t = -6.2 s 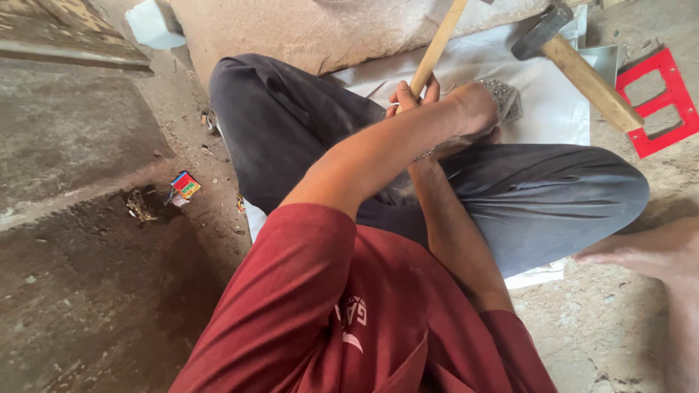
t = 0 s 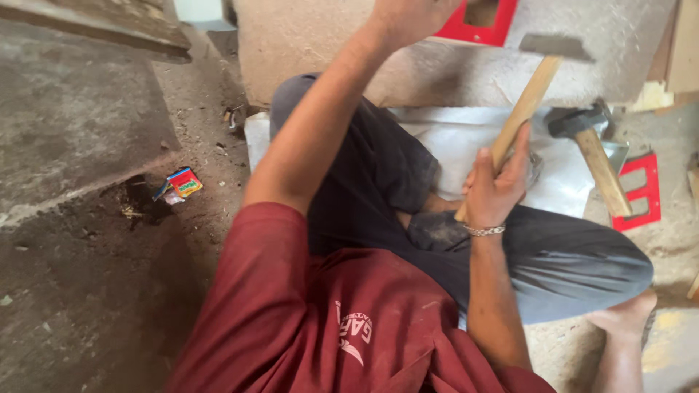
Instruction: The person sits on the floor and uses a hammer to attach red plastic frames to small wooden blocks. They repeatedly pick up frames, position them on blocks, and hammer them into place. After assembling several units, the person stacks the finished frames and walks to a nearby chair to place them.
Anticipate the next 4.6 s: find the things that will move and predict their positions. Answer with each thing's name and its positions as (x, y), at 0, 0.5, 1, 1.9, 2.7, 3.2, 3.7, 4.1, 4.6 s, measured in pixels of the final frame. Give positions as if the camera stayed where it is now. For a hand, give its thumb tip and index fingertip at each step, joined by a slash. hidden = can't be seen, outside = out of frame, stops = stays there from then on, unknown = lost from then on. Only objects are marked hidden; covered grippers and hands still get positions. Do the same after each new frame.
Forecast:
small hammer with light wooden handle: (516, 123) (506, 135) (506, 134) (565, 75) (529, 75) (549, 79) (487, 128) (476, 129) (481, 125)
wooden block with red plastic frame: hidden (577, 79) (516, 46) (516, 61) (484, 50) (531, 64) (578, 78) stops
right hand: (482, 151)/(526, 123) (488, 157)/(515, 137) (489, 153)/(517, 133) (523, 153)/(565, 117) (511, 139)/(545, 97) (510, 141)/(552, 109) (467, 148)/(483, 133) (456, 146)/(468, 132) (456, 142)/(469, 129)

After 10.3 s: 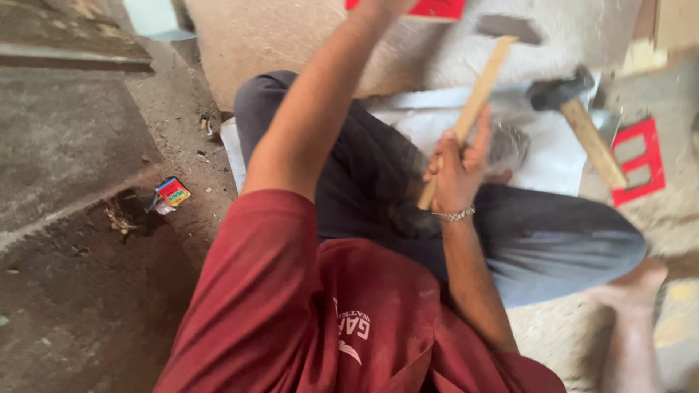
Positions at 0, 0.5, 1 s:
small hammer with light wooden handle: (473, 107) (445, 122) (443, 118)
right hand: (447, 132)/(486, 102) (430, 139)/(456, 116) (424, 139)/(441, 118)

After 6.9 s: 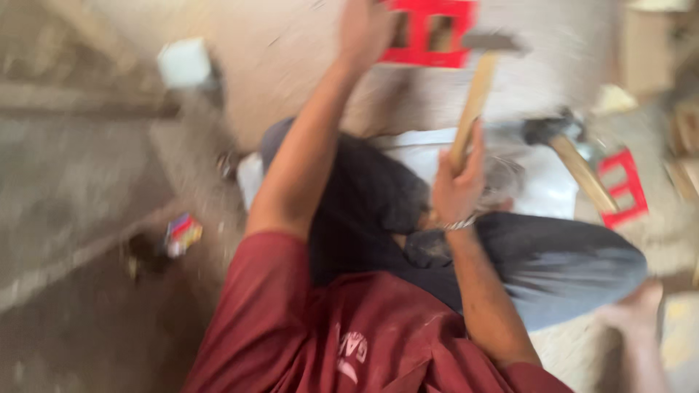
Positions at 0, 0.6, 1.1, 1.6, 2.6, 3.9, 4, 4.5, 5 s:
small hammer with light wooden handle: (472, 109) (458, 157) (459, 163) (461, 146) (456, 155) stops
wooden block with red plastic frame: (423, 31) (461, 58) hidden hidden outside stops
left hand: (379, 7)/outside (487, 90)/(488, 25) unknown
right hand: (444, 146)/(485, 115) (448, 176)/(473, 157) (455, 178)/(474, 157) (436, 175)/(466, 157) (622, 379)/outside (651, 287)/(683, 280) (660, 293)/(691, 286) (651, 303)/(675, 293) (648, 300)/(673, 288)

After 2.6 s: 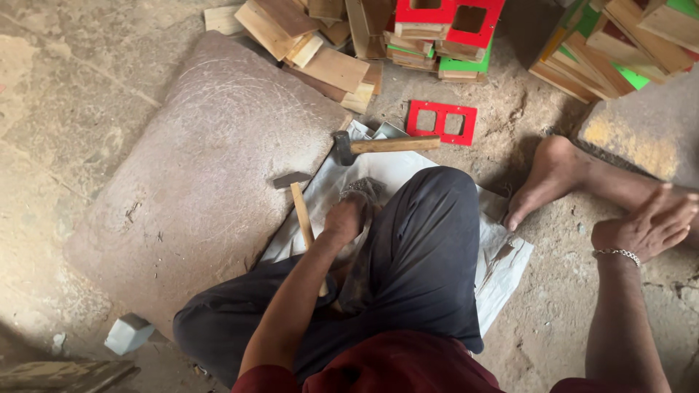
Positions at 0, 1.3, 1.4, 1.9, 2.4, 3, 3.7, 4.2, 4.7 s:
right hand: (617, 233)/(671, 188) (437, 190)/(458, 162) (442, 189)/(462, 161) (449, 199)/(462, 175) (449, 198)/(460, 172) (448, 194)/(457, 172) (448, 193)/(457, 171) (445, 190)/(456, 170) (439, 185)/(452, 166)

